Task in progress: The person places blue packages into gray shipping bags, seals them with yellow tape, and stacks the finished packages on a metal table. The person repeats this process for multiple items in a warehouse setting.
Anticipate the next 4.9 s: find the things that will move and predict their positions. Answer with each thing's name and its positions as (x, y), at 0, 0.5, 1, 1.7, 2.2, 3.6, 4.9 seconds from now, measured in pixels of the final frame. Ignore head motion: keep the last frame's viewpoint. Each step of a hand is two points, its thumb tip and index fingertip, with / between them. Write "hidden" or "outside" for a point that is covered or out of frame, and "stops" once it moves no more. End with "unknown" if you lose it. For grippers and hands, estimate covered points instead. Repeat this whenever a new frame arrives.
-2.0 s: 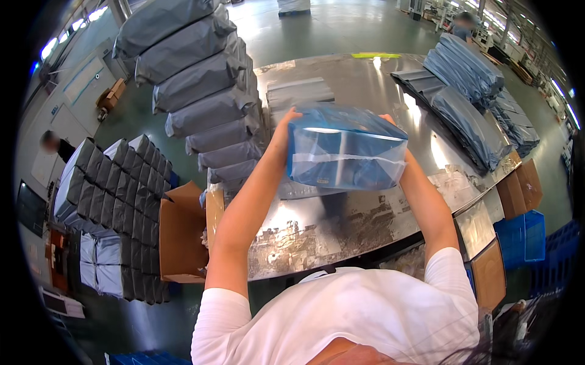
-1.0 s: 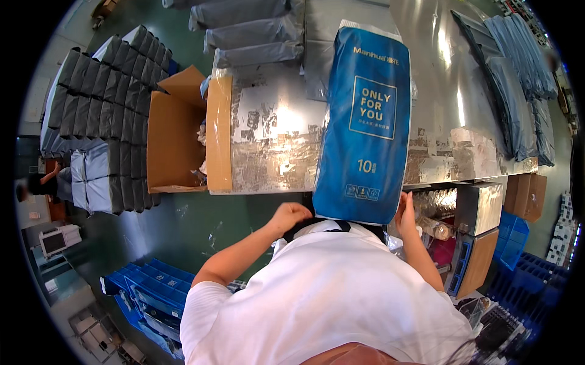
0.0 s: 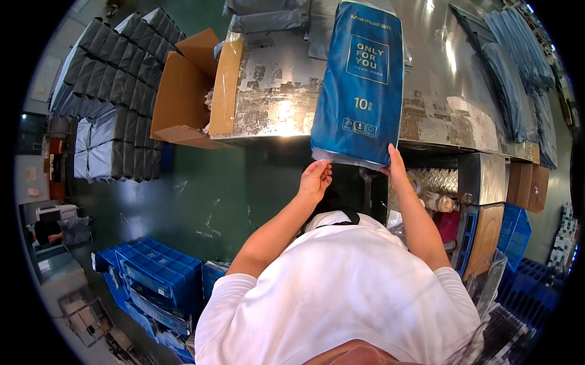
blue Manhua tissue package: (362, 84) (363, 83) (364, 84) (366, 80) (367, 80) (333, 128) (131, 287)
left hand: (325, 162)/(325, 163) (328, 159)/(329, 159) (325, 165)/(329, 159) (331, 155)/(332, 157) (333, 152)/(334, 158) (272, 208)/(273, 201) (178, 319)/(176, 322)
right hand: (391, 144)/(386, 145) (392, 143)/(385, 145) (336, 167)/(336, 161) (335, 155)/(338, 156) (337, 154)/(338, 153) (372, 128)/(358, 128) (129, 259)/(134, 266)

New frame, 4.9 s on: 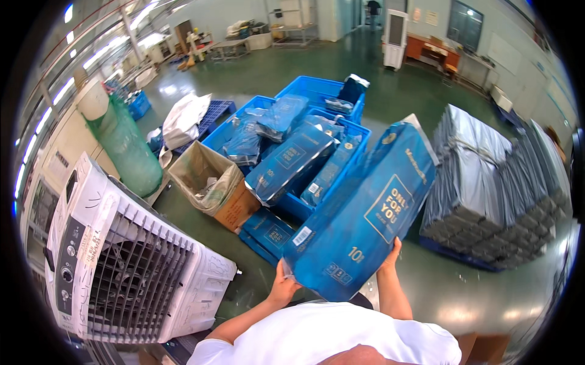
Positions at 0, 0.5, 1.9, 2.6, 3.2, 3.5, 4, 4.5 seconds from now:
blue Manhua tissue package: (366, 214) (313, 106) hidden hidden (283, 121) stops
left hand: (298, 276)/(289, 255) (306, 187)/(303, 175) (345, 362)/(343, 361) (351, 356)/(351, 352) (320, 361)/(320, 360) (330, 359)/(329, 358) outside outside
right hand: (398, 237)/(384, 228) (321, 101)/(315, 101) unknown

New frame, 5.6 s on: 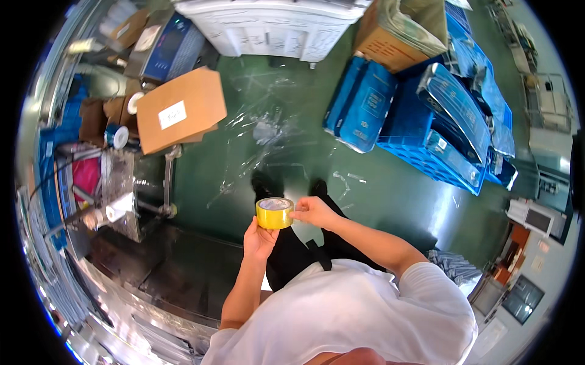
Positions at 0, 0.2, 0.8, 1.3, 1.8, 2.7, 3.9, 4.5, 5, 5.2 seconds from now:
yellow tape roll: (274, 213) (321, 187) (347, 151) (351, 145) (356, 144) (351, 141) (361, 117) (365, 92) stops
left hand: (253, 216)/(265, 210) (311, 201)/(306, 183) (341, 165)/(339, 158) (346, 156)/(345, 149) (351, 154)/(350, 148) (347, 148)/(348, 147) (359, 118)/(359, 117) (369, 87)/(367, 90) stops
right hand: (290, 217)/(295, 213) (324, 199)/(330, 200) (352, 153)/(352, 153) (353, 140)/(352, 140) (361, 138)/(361, 138) (363, 125)/(364, 126) (374, 99)/(377, 100) (370, 77)/(374, 73) (371, 76)/(372, 73) (374, 72)/(374, 71)

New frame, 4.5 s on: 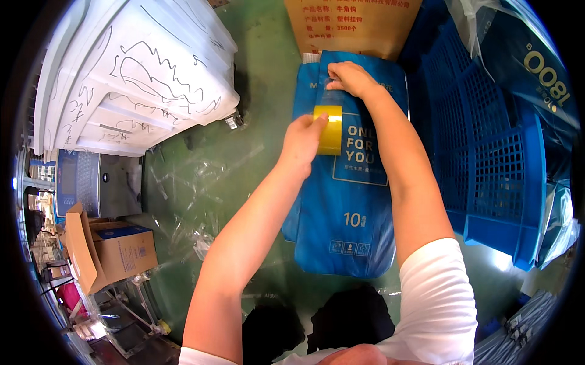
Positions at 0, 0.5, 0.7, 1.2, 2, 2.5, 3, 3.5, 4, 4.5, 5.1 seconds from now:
yellow tape roll: (327, 130) (329, 130) (328, 128) (316, 128) (315, 125) (312, 135) (320, 122) (322, 133) (320, 138) (321, 137) (316, 152)
left hand: (322, 115)/(326, 124) (324, 120)/(329, 127) (320, 119)/(327, 126) (316, 120)/(319, 126) (314, 121)/(316, 127) (311, 125)/(314, 135) (314, 118)/(321, 125) (318, 111)/(322, 126) (317, 111)/(324, 127) (318, 112)/(323, 128) (312, 131)/(319, 142)
right hand: (331, 88)/(336, 77) (332, 85)/(332, 78) (327, 73)/(325, 70) (331, 90)/(321, 68) (317, 74)/(319, 70) (323, 93)/(332, 79) (330, 77)/(340, 65) (336, 53)/(347, 50) (331, 97)/(348, 66) (331, 78)/(340, 67) (328, 96)/(344, 67)

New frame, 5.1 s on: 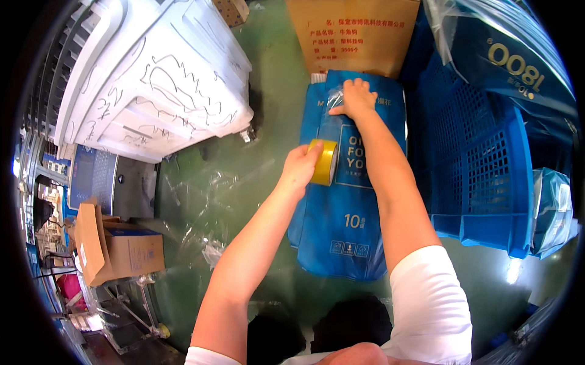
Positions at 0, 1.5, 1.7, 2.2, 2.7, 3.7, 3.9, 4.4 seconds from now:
yellow tape roll: (323, 162) (308, 325) (311, 327) (294, 273) (304, 294) hidden hidden hidden
left hand: (318, 141)/(325, 152) (295, 337)/(292, 331) (288, 337)/(286, 332) (293, 256)/(297, 227) (314, 281)/(307, 243) unknown
right hand: (335, 113)/(349, 87) (354, 300)/(360, 303) (352, 309)/(353, 303) (412, 190)/(398, 193) (391, 192)/(385, 189) unknown

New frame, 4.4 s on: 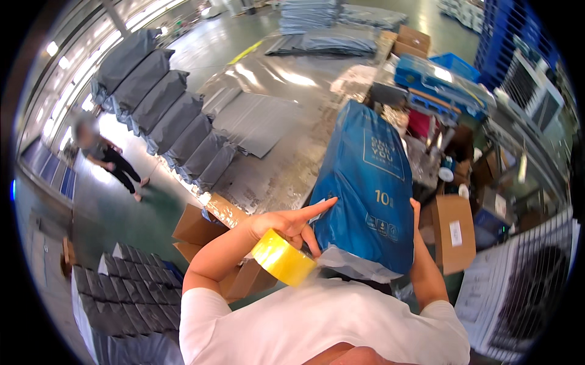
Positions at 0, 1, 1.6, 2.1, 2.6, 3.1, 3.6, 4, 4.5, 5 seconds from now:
yellow tape roll: (283, 257) (309, 129) (359, 219) (389, 336) (399, 363) (399, 355) (389, 347) stops
blue Manhua tissue package: (367, 187) (322, 88) (322, 88) (322, 88) (322, 88) (322, 88) hidden hidden hidden hidden
left hand: (293, 234)/(332, 204) (295, 120)/(312, 125) (360, 216)/(372, 214) (390, 329)/(395, 331) (397, 361)/(406, 358) (395, 357)/(404, 353) (386, 349)/(393, 344) stops
right hand: (409, 198)/(392, 195) (333, 116)/(323, 124) (373, 219)/(371, 225) (405, 341)/(412, 337) outside (402, 358)/(402, 358) (393, 347)/(393, 348) stops

